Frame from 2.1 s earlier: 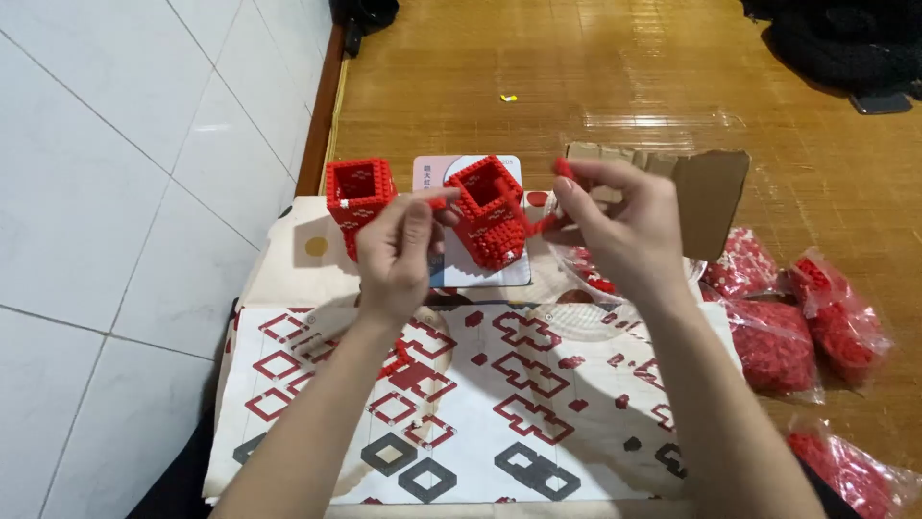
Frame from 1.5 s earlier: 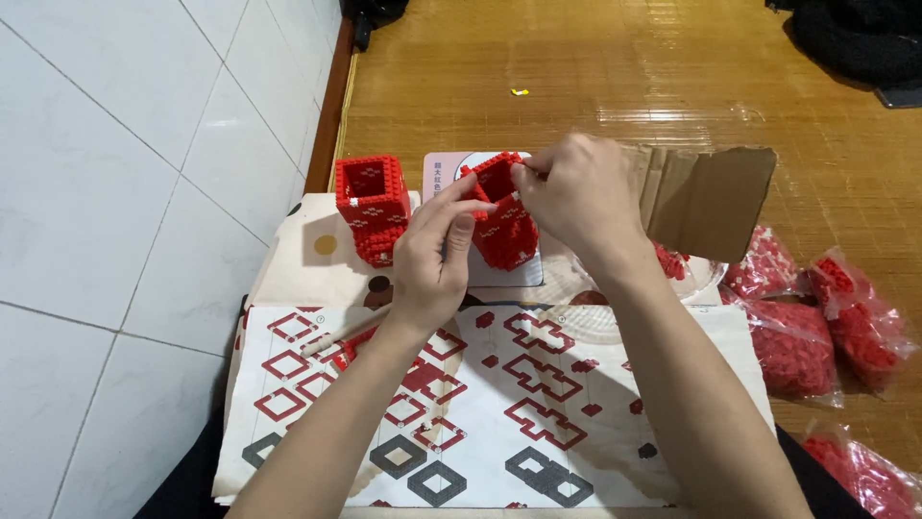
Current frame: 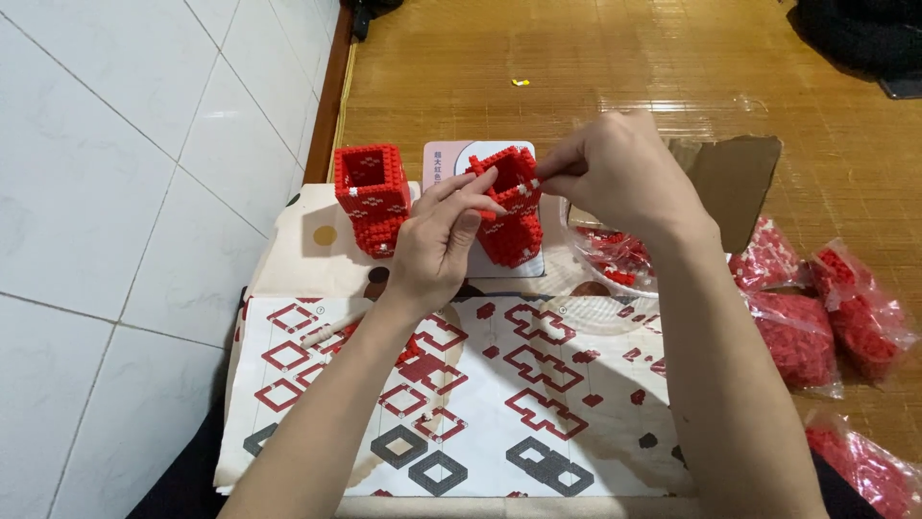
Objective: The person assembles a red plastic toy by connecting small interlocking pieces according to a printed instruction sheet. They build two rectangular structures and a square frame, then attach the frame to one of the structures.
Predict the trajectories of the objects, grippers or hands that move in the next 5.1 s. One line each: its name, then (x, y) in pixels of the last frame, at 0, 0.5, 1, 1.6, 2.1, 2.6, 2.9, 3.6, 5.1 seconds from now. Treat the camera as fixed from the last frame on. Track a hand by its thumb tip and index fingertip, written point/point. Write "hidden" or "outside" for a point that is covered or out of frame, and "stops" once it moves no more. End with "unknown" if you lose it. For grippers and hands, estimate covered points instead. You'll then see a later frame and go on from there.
red brick boot structure: (509, 212) (509, 212) (509, 212) (512, 207) (507, 208) (496, 205) (498, 224) (503, 232) (502, 223)
red brick frame section: (487, 212) (483, 212) (484, 214) (452, 181) (471, 186) (449, 181) (450, 191) (463, 195) (517, 97)
red and white brick frame section: (529, 183) (531, 185) (530, 185) (544, 159) (549, 176) (539, 176) (529, 185) (542, 192) (624, 120)
left hand: (476, 209)/(505, 212) (464, 207)/(499, 215) (469, 209)/(499, 218) (444, 188)/(464, 164) (470, 198)/(476, 176) (444, 190)/(449, 174) (444, 191)/(450, 179) (458, 196)/(465, 185) (522, 135)/(503, 56)
right hand: (556, 190)/(538, 179) (559, 188)/(541, 177) (547, 201)/(537, 180) (532, 213)/(538, 141) (550, 232)/(518, 156) (517, 224)/(517, 160) (527, 241)/(502, 176) (533, 264)/(538, 186) (631, 121)/(590, 100)

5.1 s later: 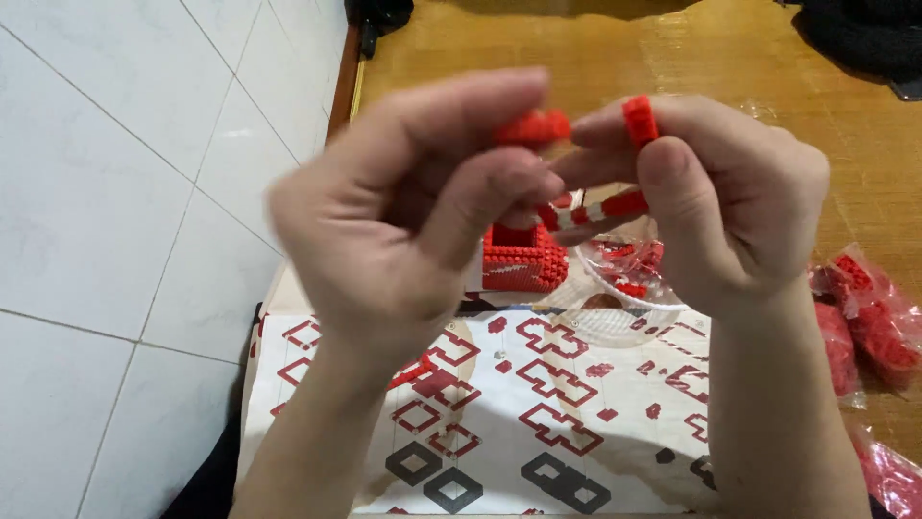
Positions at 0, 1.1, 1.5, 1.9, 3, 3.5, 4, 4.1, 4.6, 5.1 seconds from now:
red brick boot structure: (520, 257) (509, 236) (514, 235) (530, 244) stops
red brick frame section: (533, 130) (480, 77) (464, 62) (587, 139) (598, 148) (594, 140) (593, 146) (593, 143) (587, 151) (590, 151)
red and white brick frame section: (638, 144) (542, 220) (545, 217) (645, 129) (629, 139) (622, 137) stops
left hand: (539, 168)/(518, 89) (455, 78)/(456, 80) (456, 75)/(450, 59) (579, 154)/(588, 118) (581, 176)/(584, 128) (576, 164)/(582, 119) (571, 164)/(580, 125) (574, 163)/(583, 123) (566, 169)/(575, 131) (571, 170)/(575, 131)
right hand: (646, 147)/(602, 124) (516, 255)/(509, 219) (521, 247)/(500, 201) (655, 149)/(621, 93) (639, 172)/(632, 106) (626, 171)/(620, 102) (626, 167)/(623, 104) (626, 167)/(618, 105) (625, 170)/(622, 109) (627, 175)/(623, 113)

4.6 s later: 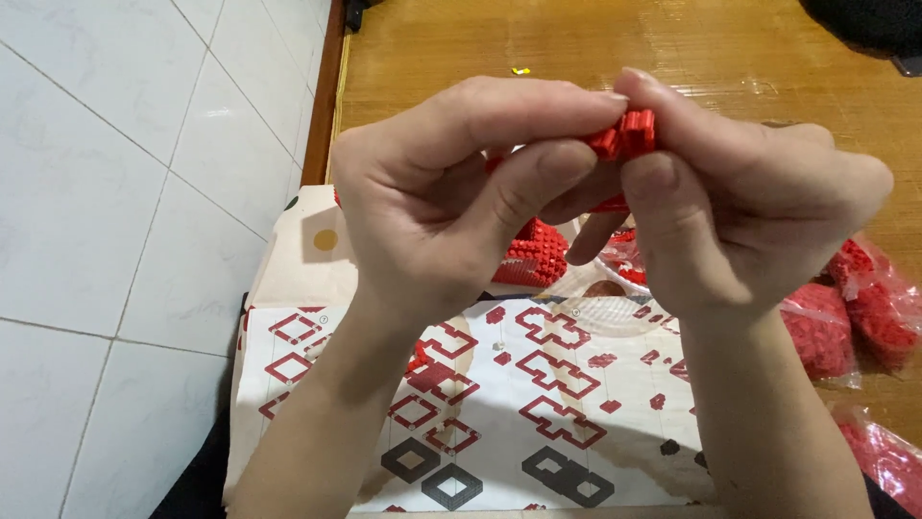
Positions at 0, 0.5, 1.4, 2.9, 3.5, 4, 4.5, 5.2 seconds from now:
red brick frame section: (605, 143) (609, 142) (599, 134) (592, 127) (599, 144) (593, 132) (595, 117) (599, 106)
red and white brick frame section: (640, 133) (643, 132) (626, 136) (618, 120) (629, 135) (616, 124) (627, 110) (623, 97)
left hand: (579, 163)/(592, 119) (585, 164)/(592, 119) (570, 149)/(585, 110) (563, 139)/(574, 107) (573, 164)/(583, 126) (570, 149)/(576, 118) (579, 147)/(587, 96) (577, 131)/(582, 88)
right hand: (643, 162)/(643, 91) (646, 168)/(644, 96) (628, 161)/(632, 107) (624, 147)/(630, 93) (636, 161)/(635, 105) (623, 156)/(627, 97) (633, 136)/(635, 74) (628, 129)/(629, 74)

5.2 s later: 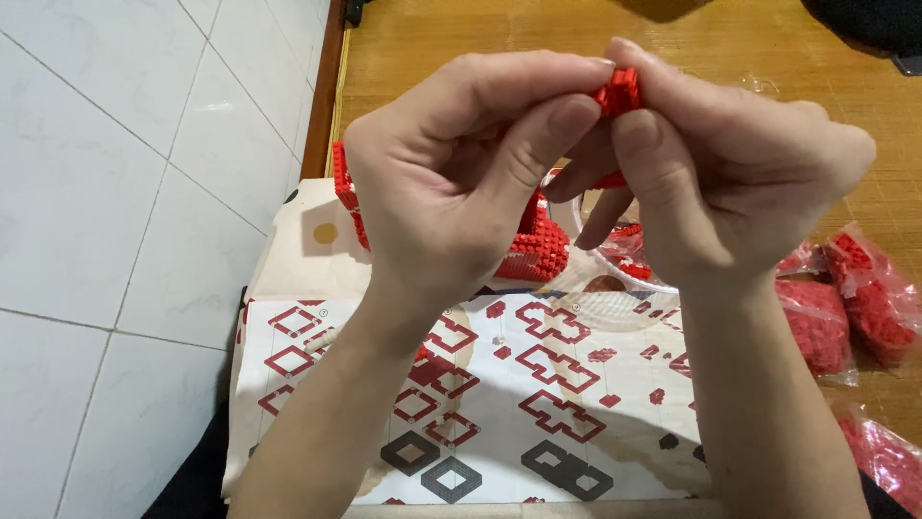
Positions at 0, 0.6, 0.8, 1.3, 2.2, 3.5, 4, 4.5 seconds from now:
red brick frame section: (604, 98) (596, 105) (596, 104) (595, 110) (594, 104) (646, 112) (613, 104) (617, 115)
red and white brick frame section: (627, 91) (620, 97) (620, 98) (619, 102) (619, 95) (683, 111) (647, 106) (655, 107)
left hand: (581, 124)/(586, 80) (574, 126)/(582, 88) (578, 123)/(580, 87) (573, 130)/(579, 97) (572, 117)/(577, 86) (593, 168)/(582, 109) (602, 159)/(588, 110) (588, 135)/(576, 97)
right hand: (631, 123)/(633, 68) (623, 126)/(625, 73) (623, 128)/(620, 73) (620, 129)/(618, 74) (623, 122)/(619, 70) (695, 161)/(683, 75) (652, 140)/(661, 68) (656, 147)/(659, 70)

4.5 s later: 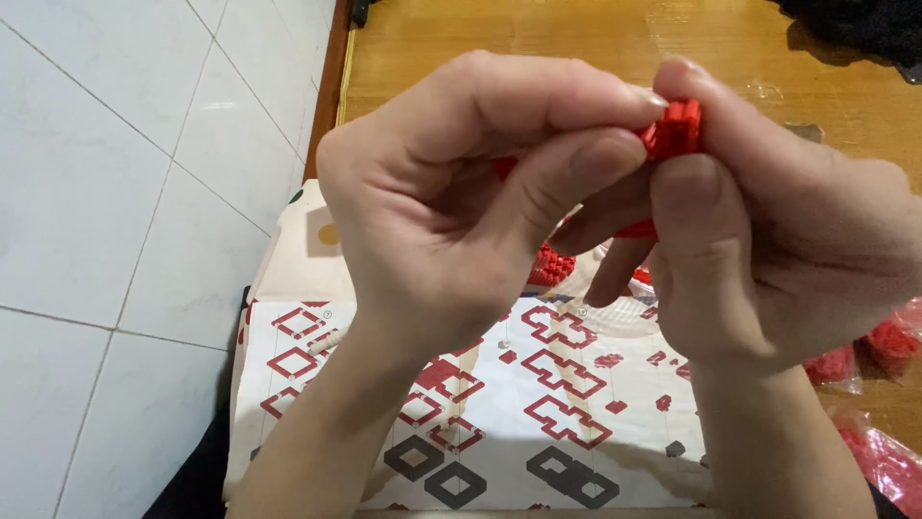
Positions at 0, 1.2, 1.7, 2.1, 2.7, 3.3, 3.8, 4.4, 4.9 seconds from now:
red brick frame section: (650, 138) (649, 134) (636, 131) (637, 123) (552, 142) (643, 146) (651, 126) (644, 118) (631, 132)
red and white brick frame section: (683, 127) (683, 128) (668, 123) (670, 118) (677, 121) (678, 120) (680, 111) (672, 108) (666, 119)
left hand: (616, 157)/(606, 117) (623, 157)/(613, 122) (612, 148)/(609, 115) (615, 144)/(604, 108) (609, 187)/(530, 55) (620, 189)/(619, 130) (627, 169)/(619, 124) (626, 161)/(613, 125) (610, 169)/(600, 132)
right hand: (683, 168)/(689, 88) (685, 168)/(688, 93) (676, 166)/(679, 90) (682, 160)/(687, 84) (706, 137)/(658, 93) (713, 155)/(681, 96) (708, 161)/(686, 87) (686, 152)/(683, 85) (679, 160)/(669, 94)

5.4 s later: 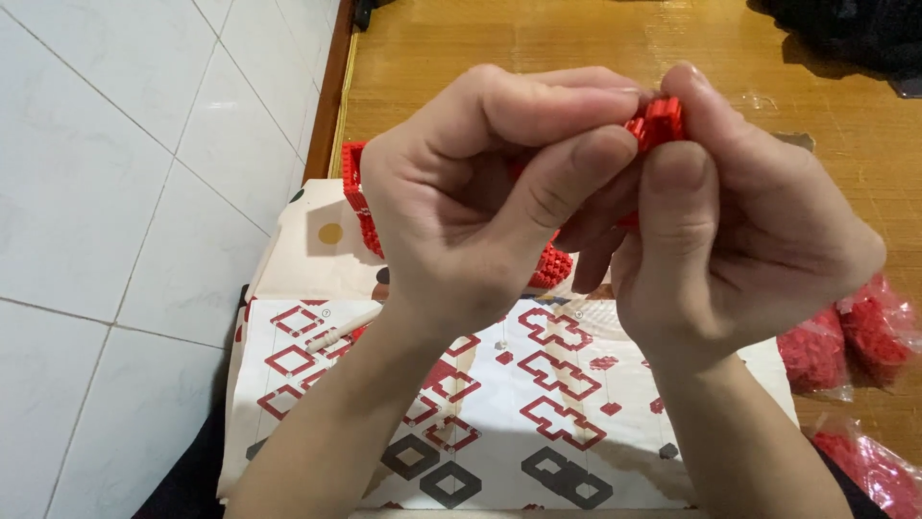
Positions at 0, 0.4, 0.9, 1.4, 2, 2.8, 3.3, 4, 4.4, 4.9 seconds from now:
red brick frame section: (635, 130) (632, 123) (636, 122) (634, 122) (629, 121) (626, 118) (586, 98) (515, 367) (509, 358) (508, 358)
red and white brick frame section: (664, 121) (661, 120) (666, 117) (662, 117) (659, 116) (655, 114) (631, 152) (524, 351) (518, 339) (520, 340)
left hand: (612, 163)/(607, 133) (614, 155)/(608, 124) (613, 154)/(608, 123) (604, 147)/(604, 117) (609, 148)/(602, 122) (602, 143)/(594, 117) (574, 141)/(558, 97) (496, 372)/(512, 359) (496, 384)/(514, 371) (498, 375)/(512, 371)
right hand: (674, 168)/(677, 99) (671, 166)/(671, 97) (673, 158)/(676, 95) (677, 152)/(683, 89) (671, 148)/(680, 88) (666, 153)/(682, 89) (624, 146)/(631, 130) (548, 417)/(526, 344) (533, 386)/(532, 342) (531, 385)/(539, 357)

